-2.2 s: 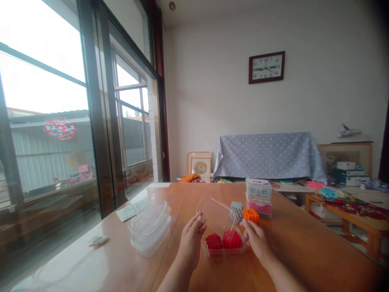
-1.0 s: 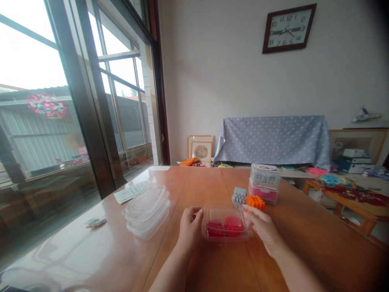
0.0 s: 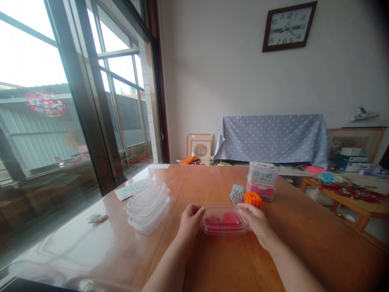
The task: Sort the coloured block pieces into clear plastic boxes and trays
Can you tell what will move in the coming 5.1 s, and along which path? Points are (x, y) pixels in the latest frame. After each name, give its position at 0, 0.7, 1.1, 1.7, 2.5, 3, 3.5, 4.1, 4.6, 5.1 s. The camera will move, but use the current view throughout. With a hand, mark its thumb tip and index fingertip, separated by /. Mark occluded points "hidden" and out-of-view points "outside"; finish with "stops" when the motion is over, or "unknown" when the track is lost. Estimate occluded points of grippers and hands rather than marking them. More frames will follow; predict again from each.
clear plastic lid: (224, 216) (223, 217) (223, 218) (222, 217) (223, 216) (254, 202) (284, 201) stops
clear plastic box with red blocks: (224, 225) (223, 225) (223, 225) (222, 225) (223, 223) (253, 210) (283, 208) stops
right hand: (239, 209)/(237, 205) (238, 210)/(236, 210) (238, 210)/(236, 210) (238, 210)/(236, 209) (243, 215)/(240, 215) (280, 212)/(276, 210) (303, 206)/(302, 213) (300, 205)/(296, 210) (298, 206)/(295, 209) (307, 207)/(312, 206)

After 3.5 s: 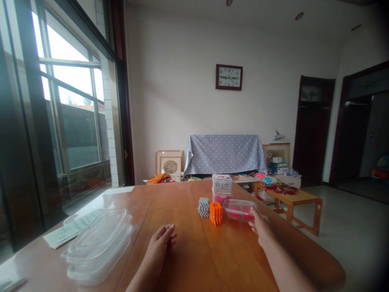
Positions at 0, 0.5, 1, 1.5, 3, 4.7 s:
orange block cube: (216, 213) (216, 213) (216, 213) (216, 213) (215, 214) (191, 224)
left hand: (175, 225)/(174, 230) (176, 225)/(175, 230) (176, 225)/(175, 231) (178, 225)/(177, 232) (208, 210)/(214, 213) (182, 215)/(194, 218)
right hand: (251, 208)/(252, 214) (249, 207)/(248, 212) (248, 208)/(247, 211) (253, 208)/(257, 207) (223, 216)/(218, 216) (195, 238)/(190, 228)

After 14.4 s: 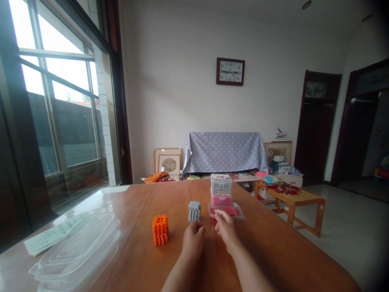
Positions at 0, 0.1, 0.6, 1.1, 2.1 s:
left hand: (204, 228)/(204, 229) (203, 230)/(205, 230) (203, 237)/(205, 235) (199, 267)/(200, 261) outside
right hand: (216, 213)/(215, 213) (212, 216)/(210, 222) (205, 226)/(209, 233) (203, 232)/(205, 238) (210, 277)/(208, 273)

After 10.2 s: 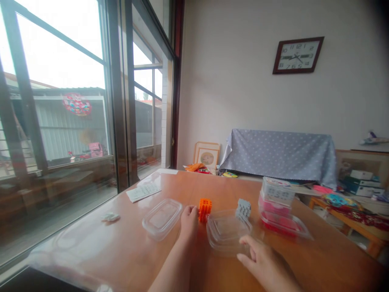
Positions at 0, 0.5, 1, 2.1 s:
clear plastic lid: (229, 225) (229, 227) (236, 219) (255, 218)
right hand: (242, 254)/(242, 247) (246, 220)/(249, 229) (259, 216)/(263, 225) (275, 220)/(279, 223)

